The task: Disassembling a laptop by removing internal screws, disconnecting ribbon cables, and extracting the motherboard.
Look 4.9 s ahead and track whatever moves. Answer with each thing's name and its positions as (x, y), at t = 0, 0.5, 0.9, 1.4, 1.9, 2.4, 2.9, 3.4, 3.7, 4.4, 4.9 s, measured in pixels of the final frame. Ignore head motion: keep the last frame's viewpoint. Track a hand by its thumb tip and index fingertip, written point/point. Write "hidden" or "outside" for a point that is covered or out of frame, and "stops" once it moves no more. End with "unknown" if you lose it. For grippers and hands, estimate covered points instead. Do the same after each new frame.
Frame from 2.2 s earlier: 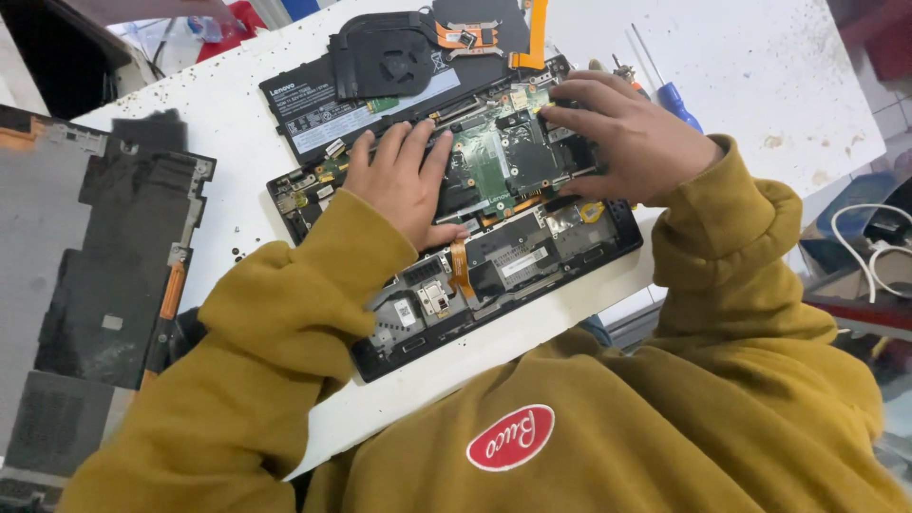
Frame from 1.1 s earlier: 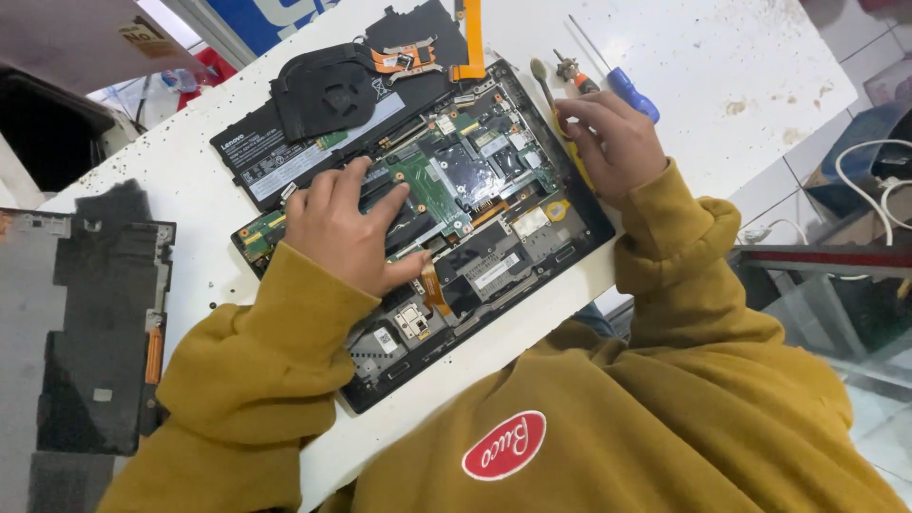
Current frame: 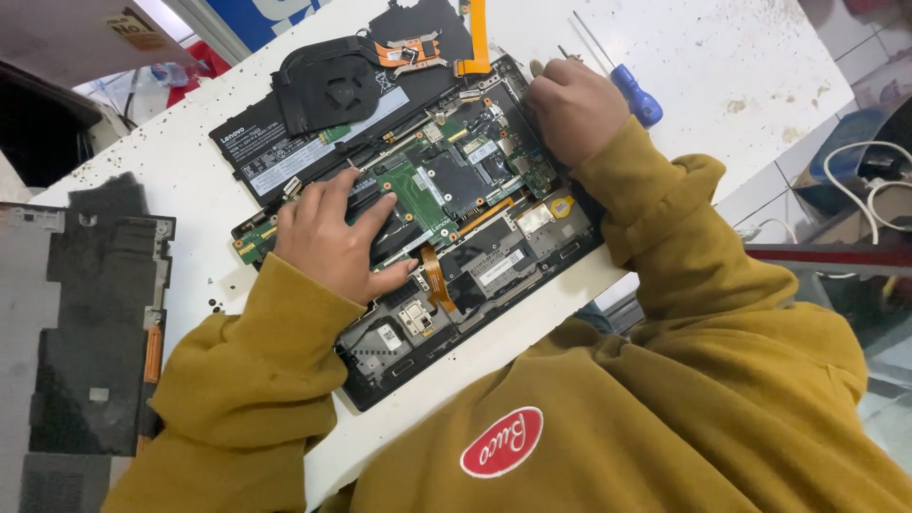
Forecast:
green laptop motherboard: (405, 195) (404, 192) (400, 194) (400, 195) (405, 192) (405, 194) (404, 196) (407, 192) (408, 191) (280, 109) (275, 115)
yellow toothbrush: (537, 68) (537, 68) (537, 68) (537, 68) (537, 68) (537, 68) (537, 68) (537, 68) (537, 68) (556, 107) (420, 209)
left hand: (410, 263)/(388, 201) (411, 261)/(388, 199) (412, 262)/(387, 198) (412, 262)/(388, 200) (410, 262)/(388, 199) (413, 265)/(389, 201) (417, 264)/(390, 200) (414, 263)/(390, 200) (413, 261)/(391, 197) (286, 222)/(221, 134) (291, 219)/(235, 139)
right hand: (541, 89)/(537, 103) (533, 89)/(522, 97) (534, 95)/(530, 97) (538, 90)/(528, 98) (538, 91)/(529, 95) (538, 92)/(525, 99) (539, 87)/(524, 94) (538, 90)/(527, 95) (541, 86)/(531, 89) (558, 118)/(575, 130) (494, 232)/(436, 210)

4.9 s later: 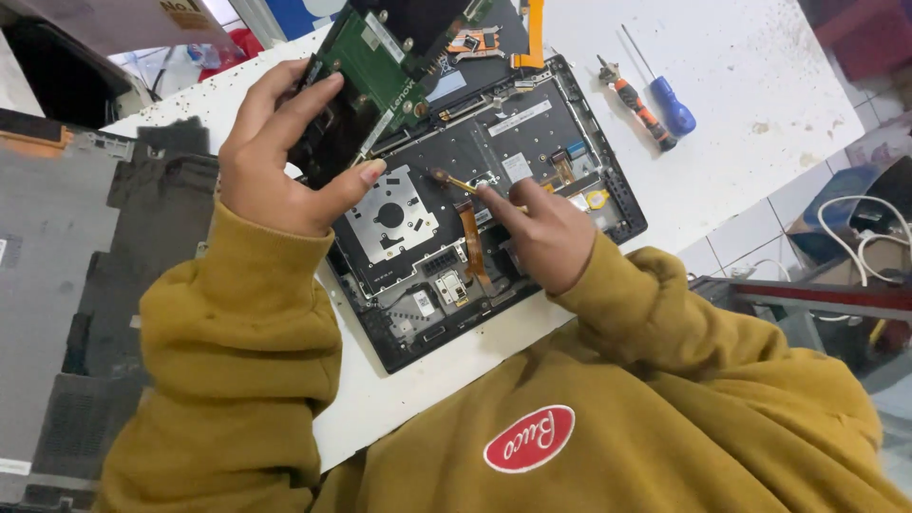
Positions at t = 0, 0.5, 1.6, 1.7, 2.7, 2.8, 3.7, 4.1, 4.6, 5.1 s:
green laptop motherboard: (378, 64) (363, 74) (346, 83) (344, 93) (348, 86) (346, 91) (353, 88) (347, 79) stops
yellow toothbrush: (467, 187) (442, 194) (492, 152) (459, 172) (379, 247) (405, 193) (441, 243) (558, 141) (550, 127) (568, 138)
left hand: (374, 164)/(336, 82) (369, 154)/(329, 85) (357, 154)/(305, 80) (353, 149)/(305, 76) (359, 148)/(310, 81) (358, 151)/(311, 82) (365, 156)/(315, 86) stops
right hand: (534, 217)/(485, 188) (466, 242)/(455, 194) (544, 186)/(508, 147) (508, 214)/(472, 176) (445, 266)/(397, 239) (467, 224)/(425, 192) (476, 265)/(451, 236) (577, 176)/(568, 139) (579, 175)/(556, 128) (585, 177)/(577, 137)

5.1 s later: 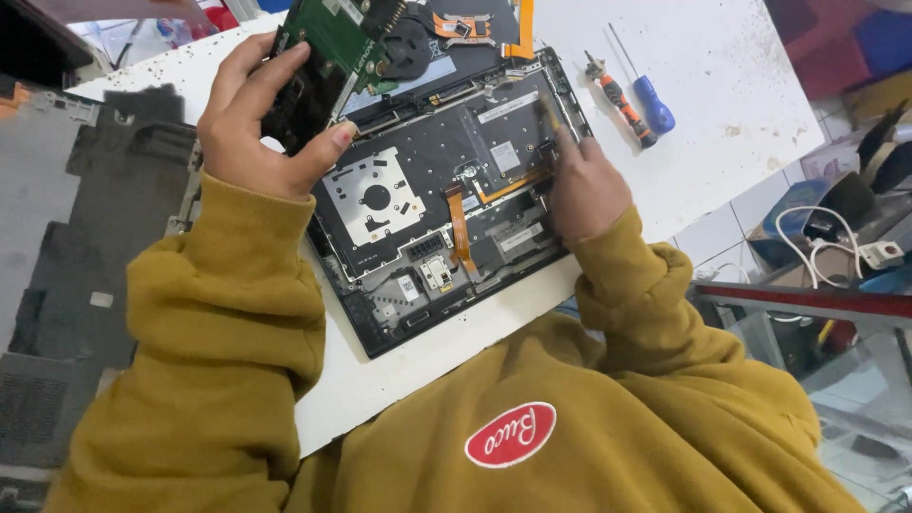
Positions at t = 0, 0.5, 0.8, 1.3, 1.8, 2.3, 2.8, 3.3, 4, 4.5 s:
green laptop motherboard: (338, 37) (341, 29) (339, 29) (347, 33) (345, 43) (354, 42) (364, 49) (366, 49) stops
yellow toothbrush: (554, 124) (540, 134) (562, 128) (489, 179) (523, 166) (562, 119) (509, 131) (442, 159) (369, 191) (353, 201)
left hand: (344, 124)/(303, 51) (348, 123)/(307, 52) (343, 125)/(305, 54) (347, 129)/(309, 56) (350, 130)/(313, 61) (352, 136)/(317, 63) (361, 140)/(329, 67) (363, 139)/(329, 67) (368, 138)/(331, 66) (371, 140)/(332, 68)
right hand: (568, 167)/(561, 127) (565, 182)/(545, 142) (573, 179)/(565, 142) (527, 220)/(499, 186) (550, 205)/(533, 175) (590, 175)/(569, 126) (546, 175)/(517, 138) (484, 198)/(452, 166) (418, 225)/(381, 192) (402, 231)/(368, 202)

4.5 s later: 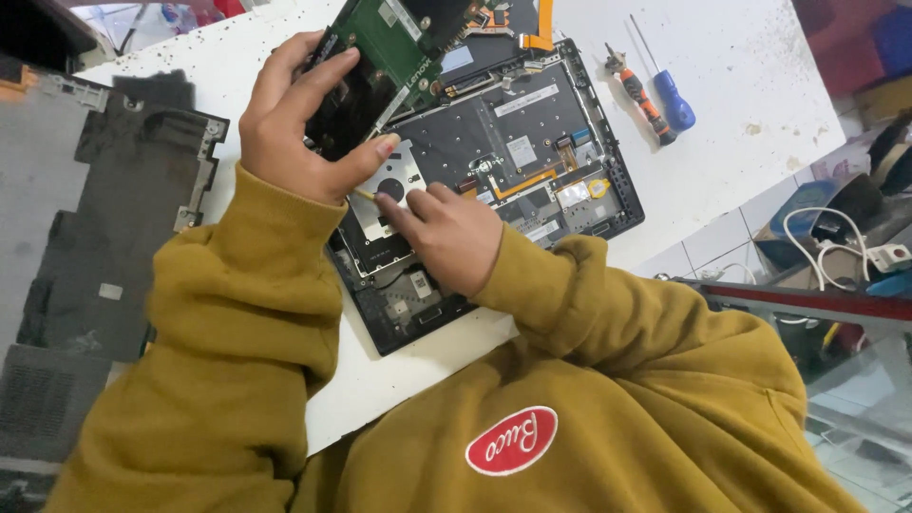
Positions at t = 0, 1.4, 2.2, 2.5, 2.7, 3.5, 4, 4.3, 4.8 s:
green laptop motherboard: (392, 43) (405, 58) (410, 63) (409, 64) (414, 70) (432, 94) (445, 133) (458, 128) (473, 124)
yellow toothbrush: (366, 195) (549, 186) (552, 101) (548, 120) (601, 98) (635, 152) (681, 161) (680, 157) (677, 155)
left hand: (388, 134)/(350, 57) (399, 145)/(368, 69) (400, 150)/(371, 73) (399, 150)/(371, 77) (401, 154)/(374, 82) (411, 171)/(391, 99) (438, 203)/(422, 140) (453, 193)/(439, 136) (474, 190)/(454, 128)
right hand: (415, 227)/(381, 197) (567, 226)/(546, 188) (559, 143)/(548, 111) (569, 170)/(546, 129) (606, 138)/(597, 112) (621, 185)/(623, 156) (664, 198)/(667, 166) (657, 191)/(664, 164) (657, 190)/(661, 163)

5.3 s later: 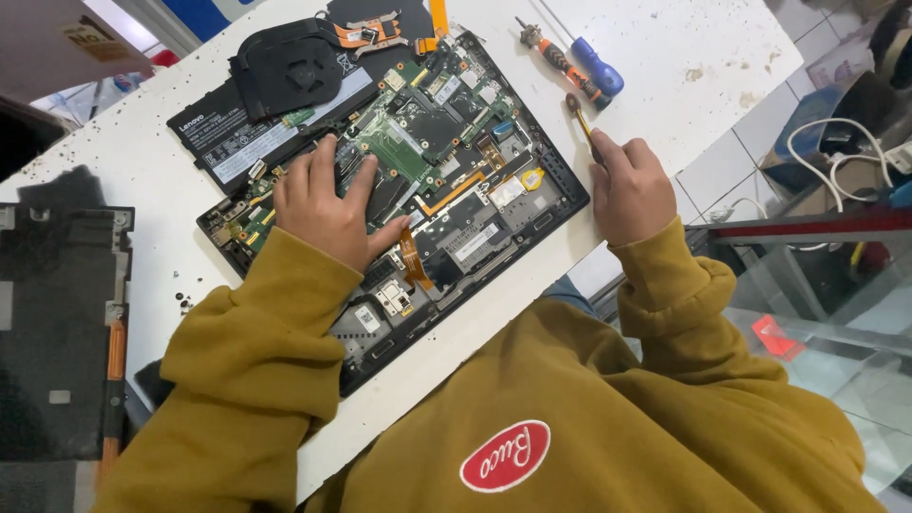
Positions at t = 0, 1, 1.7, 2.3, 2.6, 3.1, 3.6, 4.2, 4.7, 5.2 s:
yellow toothbrush: (587, 130) (587, 130) (588, 131) (567, 121) stops
orange ribbon cable: (412, 256) (412, 256) (412, 256) (412, 256) (408, 246) (403, 221) (411, 242) stops
left hand: (408, 216)/(367, 159) (409, 214)/(377, 157) (393, 216)/(372, 158) (387, 222)/(364, 163) stops
right hand: (598, 162)/(596, 133) (598, 161)/(595, 132) (599, 162)/(598, 125) (520, 188)/(514, 161) (411, 279)/(416, 243) (404, 262)/(392, 222) (404, 290)/(387, 254) (532, 161)/(536, 126) (525, 158)/(528, 119) (520, 148)/(518, 113)

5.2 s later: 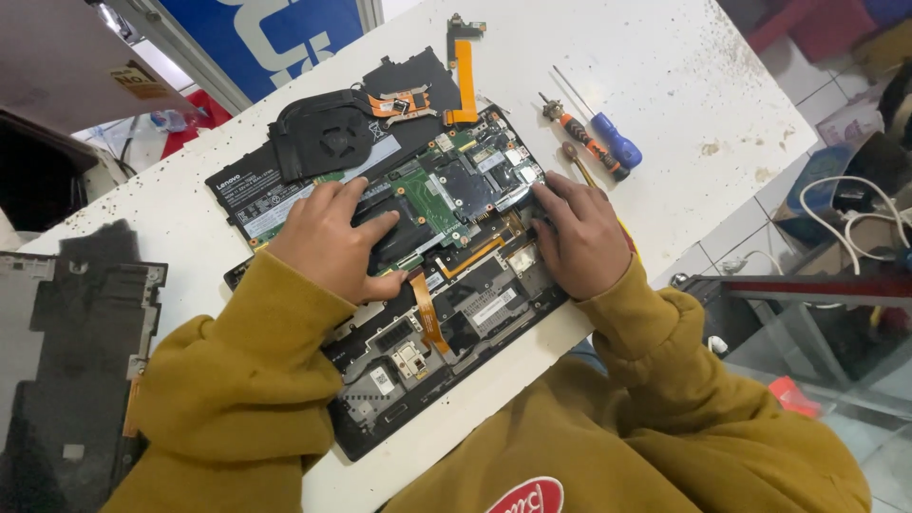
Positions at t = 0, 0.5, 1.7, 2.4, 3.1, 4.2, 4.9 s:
left hand: (402, 280)/(391, 215) (401, 278)/(390, 215) (406, 282)/(398, 223) (421, 277)/(406, 215) (421, 274)/(407, 212) (417, 274)/(406, 216) (425, 261)/(405, 213)
right hand: (537, 218)/(537, 187) (538, 216)/(537, 186) (535, 192)/(527, 171) (537, 194)/(531, 163) (543, 194)/(530, 167) (577, 177)/(565, 148) (589, 179)/(563, 161)

